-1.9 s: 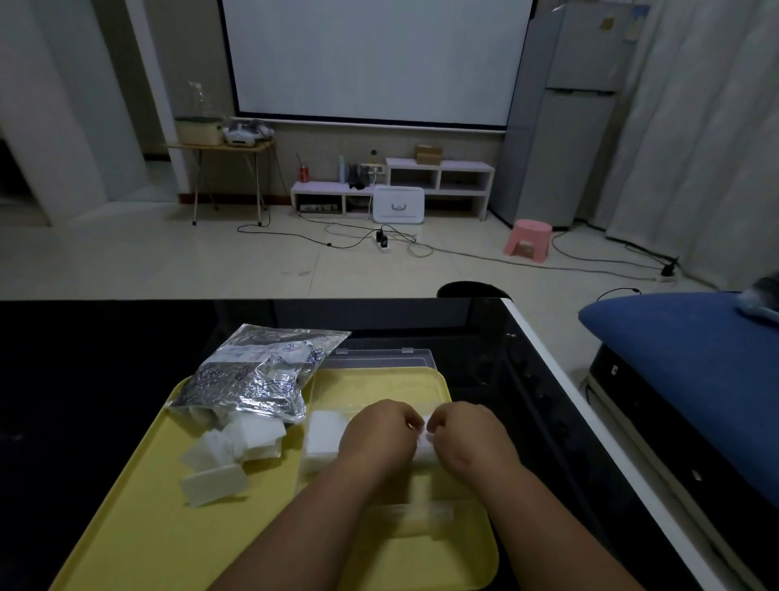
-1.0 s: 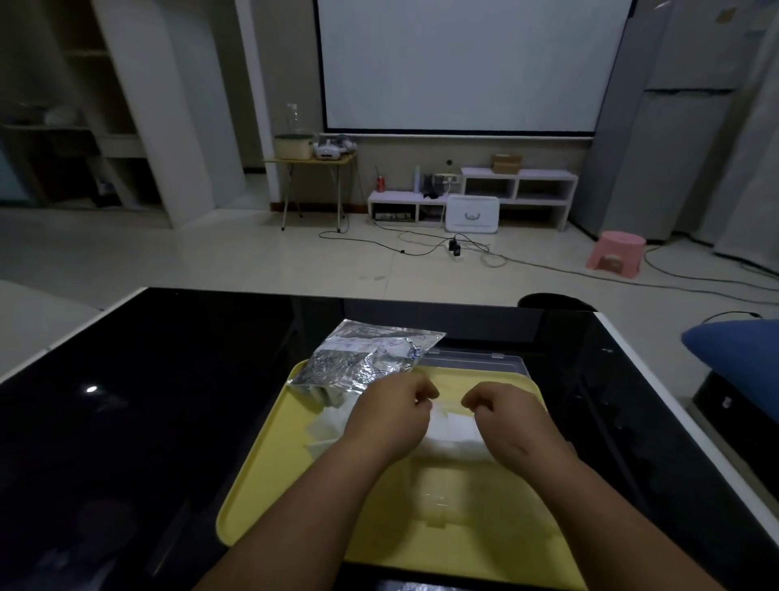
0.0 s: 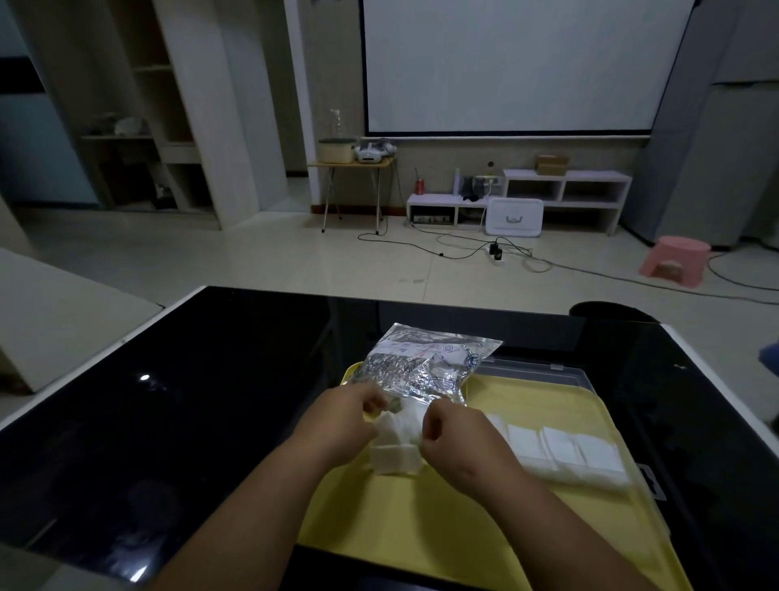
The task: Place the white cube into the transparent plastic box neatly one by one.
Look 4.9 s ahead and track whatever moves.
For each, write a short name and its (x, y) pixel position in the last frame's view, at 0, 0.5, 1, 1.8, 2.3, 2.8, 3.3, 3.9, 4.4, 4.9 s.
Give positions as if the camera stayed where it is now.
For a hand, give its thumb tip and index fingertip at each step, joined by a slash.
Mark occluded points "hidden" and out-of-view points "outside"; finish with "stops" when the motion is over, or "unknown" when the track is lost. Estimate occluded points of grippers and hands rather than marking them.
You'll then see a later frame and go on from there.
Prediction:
stack of white square pads: (394, 429) (402, 434) (410, 444) (462, 389) (466, 399) (465, 396) (478, 401) (478, 404) (477, 405) (481, 399)
white square pad: (394, 458) (394, 458) (394, 458) (394, 458) (394, 458) (394, 458) (394, 458) (408, 442) (411, 441) (430, 428)
left hand: (377, 423)/(388, 404) (389, 424)/(397, 417) (391, 433)/(402, 426) (439, 406)/(441, 399) (450, 410)/(458, 401) (452, 389)/(446, 373) (392, 397)/(404, 385) (396, 425)/(409, 413) (415, 456)/(399, 428) (412, 417)/(414, 407)
right hand: (431, 437)/(427, 436) (417, 446)/(422, 438) (440, 450)/(429, 439) (480, 409)/(479, 409) (483, 410)/(483, 403) (475, 403)/(491, 403) (488, 408)/(502, 405) (490, 410)/(500, 408) (488, 411)/(498, 407) (494, 406)/(505, 401)

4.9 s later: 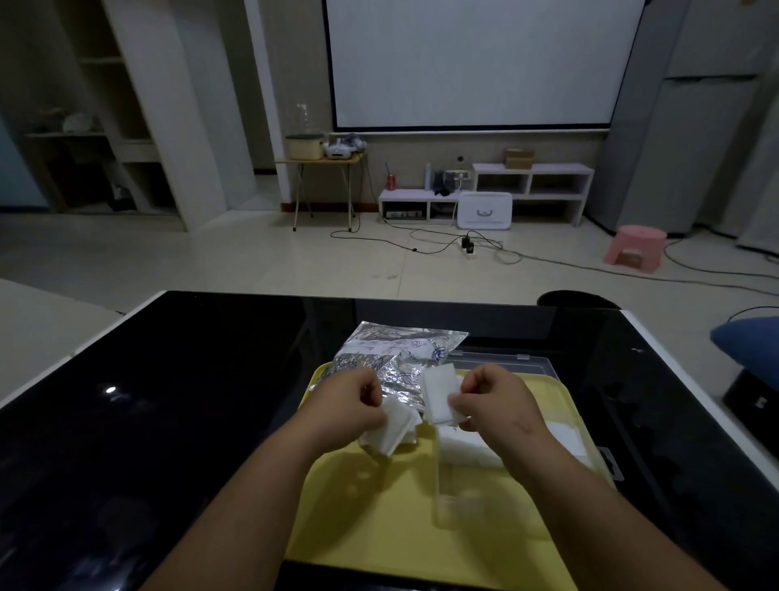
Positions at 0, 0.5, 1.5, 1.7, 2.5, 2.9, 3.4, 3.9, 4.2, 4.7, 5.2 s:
stack of white square pads: (441, 394) (423, 398) (456, 427) (461, 456) (459, 484) stops
white square pad: (389, 426) (407, 410) hidden hidden hidden hidden hidden hidden hidden hidden hidden
stack of white square pads: hidden hidden hidden hidden (379, 424) (379, 424) (379, 424) (379, 424) (384, 426) (388, 425) (413, 404)
left hand: (375, 416)/(376, 406) (394, 401)/(391, 390) (439, 424)/(426, 411) (448, 442)/(447, 435) (442, 472)/(449, 459) (441, 476)/(449, 460) (430, 443)/(447, 432) (364, 411)/(388, 391) (376, 426)/(386, 399) (376, 435)/(375, 422) (401, 399)/(410, 397)
right hand: (455, 400)/(464, 394) (432, 401)/(440, 394) (467, 431)/(476, 426) (473, 456)/(476, 450) (470, 490)/(465, 478) (470, 496)/(458, 470) (476, 463)/(464, 461) (474, 452)/(465, 453) (472, 450)/(464, 452) (466, 446)/(461, 446) (451, 403)/(447, 404)

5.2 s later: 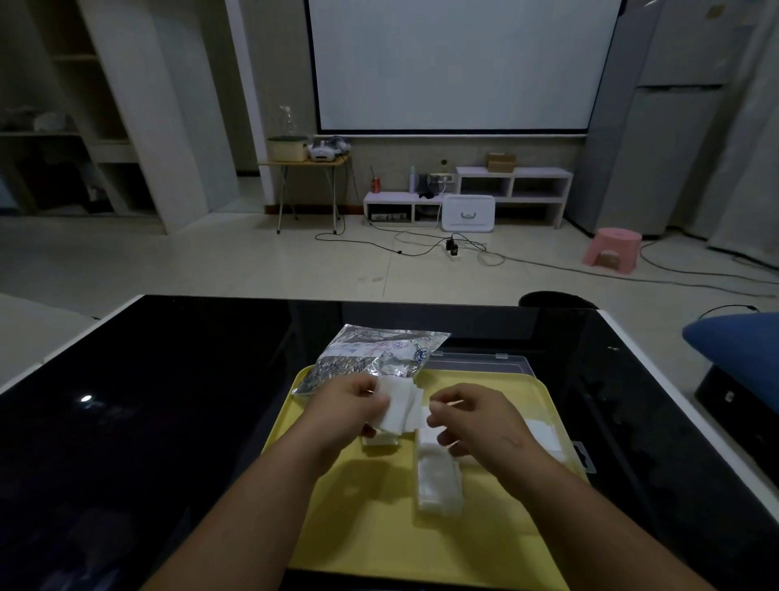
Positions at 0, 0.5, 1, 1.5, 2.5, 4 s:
stack of white square pads: (396, 405) (410, 403) (421, 419) (420, 434) (415, 420) (427, 425)
left hand: (384, 400)/(393, 398) (397, 409)/(398, 402) (402, 417)/(413, 399) (413, 403)/(414, 422) (382, 414)/(390, 406) (412, 418)/(414, 411)
right hand: (433, 404)/(429, 405) (426, 405)/(423, 407) (436, 421)/(429, 419) (430, 441)/(422, 421) (438, 431)/(432, 418) (437, 432)/(438, 422)

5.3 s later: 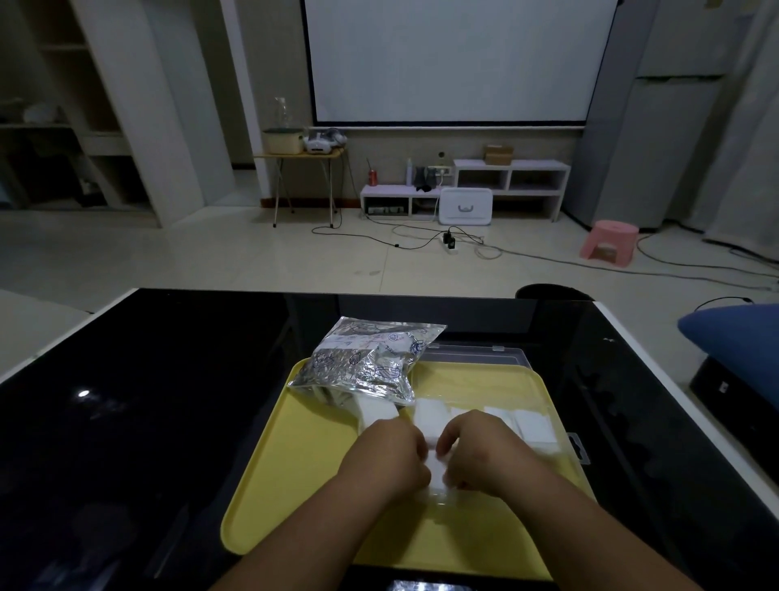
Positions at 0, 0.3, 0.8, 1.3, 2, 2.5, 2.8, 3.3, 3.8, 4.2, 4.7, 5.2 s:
stack of white square pads: (377, 411) (377, 411) (381, 418) (384, 417) (382, 418) (406, 411) (409, 399) (415, 414) (421, 428) (421, 429) stops
left hand: (421, 463)/(426, 453) (421, 447)/(429, 438) (354, 418)/(373, 404) (361, 434)/(380, 409) (378, 404)/(381, 406) (385, 433)/(379, 407) (395, 427)/(405, 394) (387, 404)/(405, 386) (401, 403)/(413, 415) (403, 394)/(413, 408) (378, 428)/(407, 416) (396, 427)/(394, 424)
right hand: (446, 483)/(435, 458) (449, 464)/(435, 450) (440, 440)/(437, 441) (436, 437)/(433, 436) (429, 427)/(430, 428) (428, 386)/(430, 399) (415, 405)/(421, 403) (433, 421)/(422, 400) (418, 443)/(422, 408) (423, 435)/(425, 408) (424, 448)/(425, 416) (422, 445)/(425, 411)

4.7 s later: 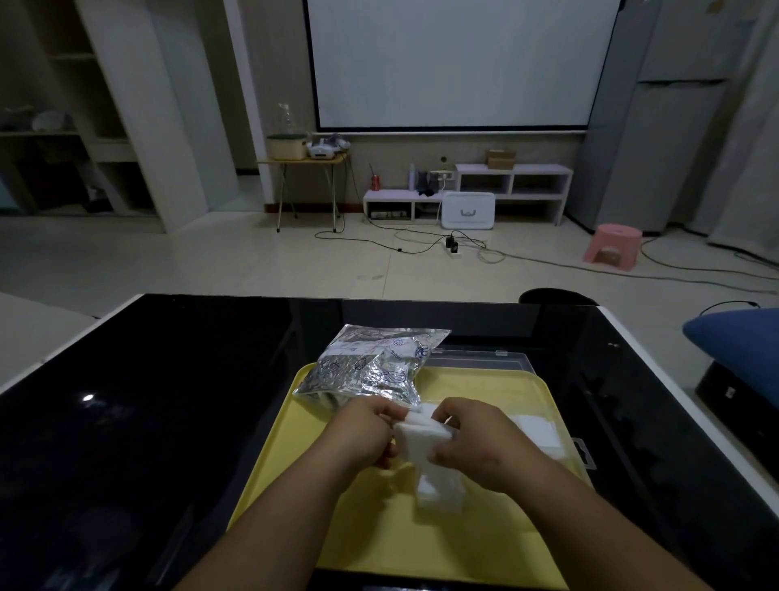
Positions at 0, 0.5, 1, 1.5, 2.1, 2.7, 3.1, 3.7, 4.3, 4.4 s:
stack of white square pads: (422, 441) (426, 440) (425, 439) (431, 419) (483, 428) (489, 463) (484, 477) (486, 479) (477, 481) (477, 481)
left hand: (382, 434)/(410, 422) (400, 433)/(398, 430) (387, 430)/(400, 420) (414, 406)/(411, 407) (461, 427)/(442, 409) (471, 447)/(462, 442) (462, 461)/(460, 453) (480, 482)/(469, 454) (446, 429)/(451, 430) (421, 423)/(431, 427)
right hand: (427, 454)/(428, 422) (426, 451)/(428, 417) (429, 449)/(426, 423) (429, 427)/(444, 401) (486, 419)/(507, 413) (496, 459)/(501, 456) (495, 473)/(487, 474) (491, 494)/(476, 452) (484, 442)/(476, 439) (481, 438)/(472, 439)

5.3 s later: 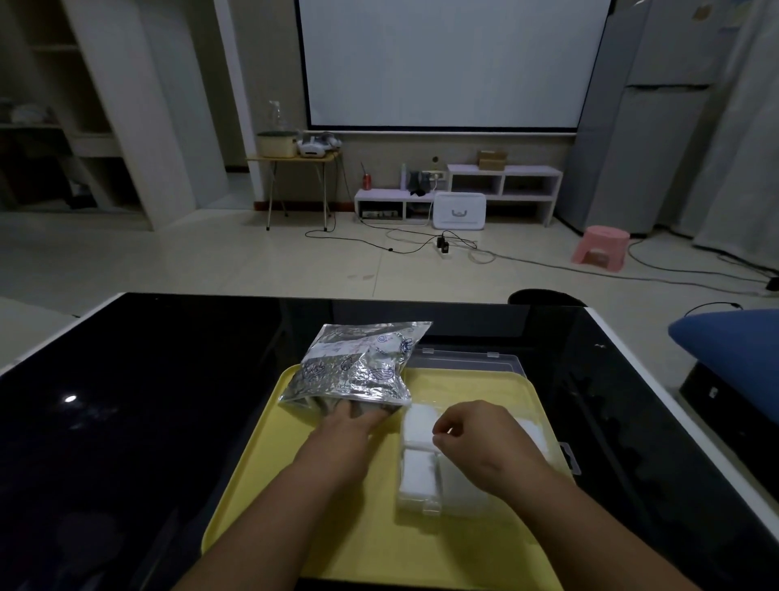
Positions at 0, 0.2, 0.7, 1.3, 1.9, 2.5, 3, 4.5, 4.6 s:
bunch of white square pads: hidden hidden hidden hidden (367, 427) (367, 425) (370, 412) (409, 426) (411, 425)
left hand: (357, 436)/(394, 399) (356, 440)/(388, 403) (362, 435)/(390, 399) (355, 441)/(368, 413) (365, 432)/(360, 415) (372, 444)/(365, 413) (358, 420)/(369, 416) (391, 442)/(399, 413) (393, 438)/(406, 404)
right hand: (437, 426)/(429, 427) (438, 425)/(430, 426) (437, 426)/(431, 427) (435, 426)/(432, 427) (424, 433)/(412, 404) (408, 427)/(387, 400) (403, 428)/(380, 397) (416, 413)/(409, 392) (422, 414)/(411, 395)

